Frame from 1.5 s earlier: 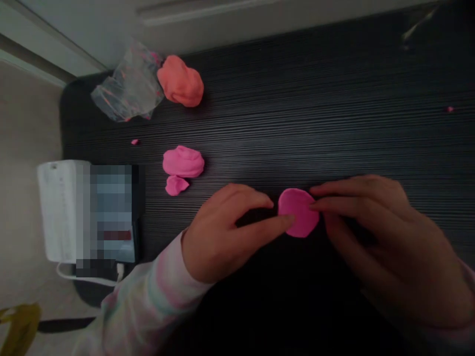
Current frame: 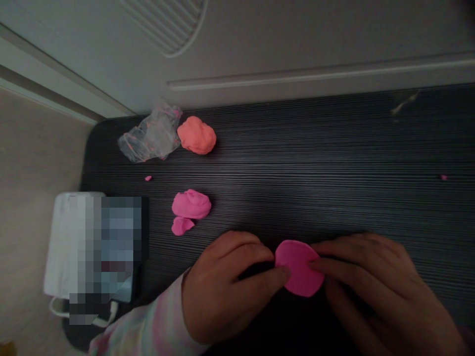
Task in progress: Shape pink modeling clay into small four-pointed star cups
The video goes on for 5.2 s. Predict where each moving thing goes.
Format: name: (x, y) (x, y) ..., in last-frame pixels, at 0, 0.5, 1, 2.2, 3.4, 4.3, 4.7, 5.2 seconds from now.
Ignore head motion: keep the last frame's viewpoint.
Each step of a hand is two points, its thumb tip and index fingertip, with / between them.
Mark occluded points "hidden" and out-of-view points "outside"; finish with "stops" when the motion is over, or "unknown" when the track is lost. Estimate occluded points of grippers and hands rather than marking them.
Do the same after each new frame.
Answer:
thin pink clay piece: (299, 267) (299, 268) (298, 266) (297, 273) (297, 270) (294, 280) (292, 277) (292, 276)
left hand: (274, 275)/(294, 273) (273, 276)/(290, 273) (272, 275)/(287, 273) (272, 278)/(287, 275) (273, 279)/(286, 276) (277, 288)/(286, 292) (282, 290)/(285, 285) (274, 279)/(281, 276)
right hand: (334, 277)/(312, 269) (331, 276)/(309, 267) (329, 280)/(310, 269) (320, 287)/(309, 275) (322, 286)/(307, 274) (319, 290)/(302, 288) (313, 289)/(300, 282) (314, 285)/(306, 273)

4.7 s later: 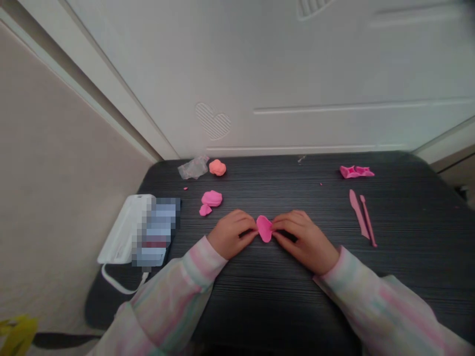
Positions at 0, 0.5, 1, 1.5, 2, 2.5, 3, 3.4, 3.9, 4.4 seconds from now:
thin pink clay piece: (264, 228) (264, 228) (265, 228) (266, 227) (265, 227) (262, 225) (264, 227) (266, 227) (266, 219) (265, 218)
left hand: (260, 233)/(262, 233) (256, 230)/(259, 227) (256, 233)/(261, 230) (258, 232)/(260, 225) (257, 232)/(263, 220) (255, 232)/(258, 216) (255, 231)/(258, 221) (257, 232)/(257, 213) (258, 227)/(250, 202) (258, 225)/(250, 204)
right hand: (275, 234)/(269, 232) (276, 232)/(270, 224) (276, 233)/(270, 226) (277, 231)/(275, 220) (275, 231)/(273, 223) (275, 233)/(276, 221) (274, 232)/(272, 228) (276, 231)/(274, 229) (275, 224)/(273, 221) (274, 225)/(273, 223)

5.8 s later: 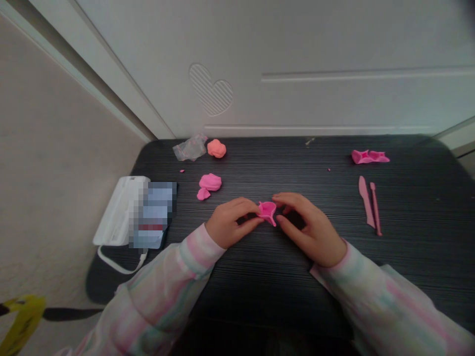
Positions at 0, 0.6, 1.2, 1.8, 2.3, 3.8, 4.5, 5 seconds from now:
left hand: (261, 221)/(263, 216) (262, 224)/(267, 220) (262, 222)/(266, 220) (265, 226)/(266, 221) (264, 223)/(264, 219) (263, 223)/(259, 207) stops
right hand: (281, 217)/(275, 200) (275, 223)/(267, 216) (275, 223)/(268, 219) (274, 224)/(269, 220) (275, 222)/(271, 218) (275, 220)/(273, 211) (275, 224)/(275, 218) (277, 226)/(279, 220)

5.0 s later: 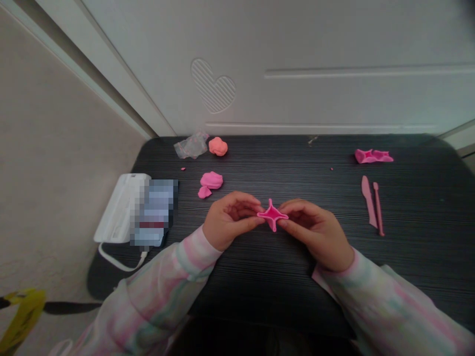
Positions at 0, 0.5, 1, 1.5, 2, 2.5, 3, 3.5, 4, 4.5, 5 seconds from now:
left hand: (265, 225)/(258, 207) (266, 226)/(256, 209) (266, 224)/(261, 212) (263, 219)/(265, 212) (264, 220)/(265, 217) (262, 216)/(264, 214) (262, 216)/(263, 212) (261, 215)/(264, 213) (260, 215)/(263, 214) (260, 214)/(262, 213) (256, 210)/(261, 204)
right hand: (279, 225)/(281, 218) (279, 226)/(283, 225) (279, 223)/(277, 218) (278, 221)/(275, 218) (279, 221)/(278, 220) (277, 218)/(275, 211) (274, 216)/(272, 212) (274, 217)/(271, 213) (276, 217)/(272, 215) (277, 217)/(274, 215) (271, 223)/(273, 219)

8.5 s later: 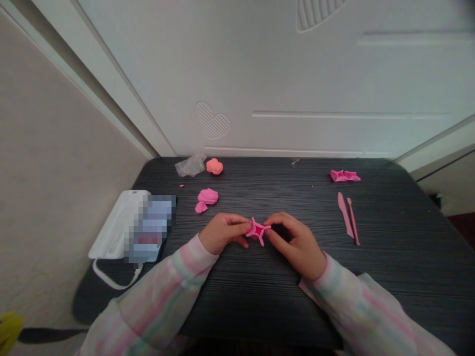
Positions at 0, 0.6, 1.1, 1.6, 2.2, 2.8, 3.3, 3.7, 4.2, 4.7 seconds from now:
thin pink clay piece: (258, 230) (260, 228) (262, 230) (263, 233) (261, 231) (261, 233) (262, 236) (263, 236) (260, 235) (262, 257)
left hand: (256, 229)/(257, 230) (257, 227)/(256, 228) (257, 229)/(256, 229) (258, 231)/(256, 231) (258, 229)/(256, 230) (256, 229)/(256, 228) (257, 231)/(256, 232) (258, 240)/(256, 243) (257, 234)/(256, 234) (260, 254)/(258, 252)
right hand: (267, 232)/(264, 228) (267, 228)/(264, 225) (267, 229)/(265, 228) (267, 231)/(264, 230) (265, 230)/(265, 229) (265, 233)/(264, 232) (267, 235)/(265, 235) (268, 233)/(267, 233) (265, 235)/(264, 238) (263, 250)/(263, 254)

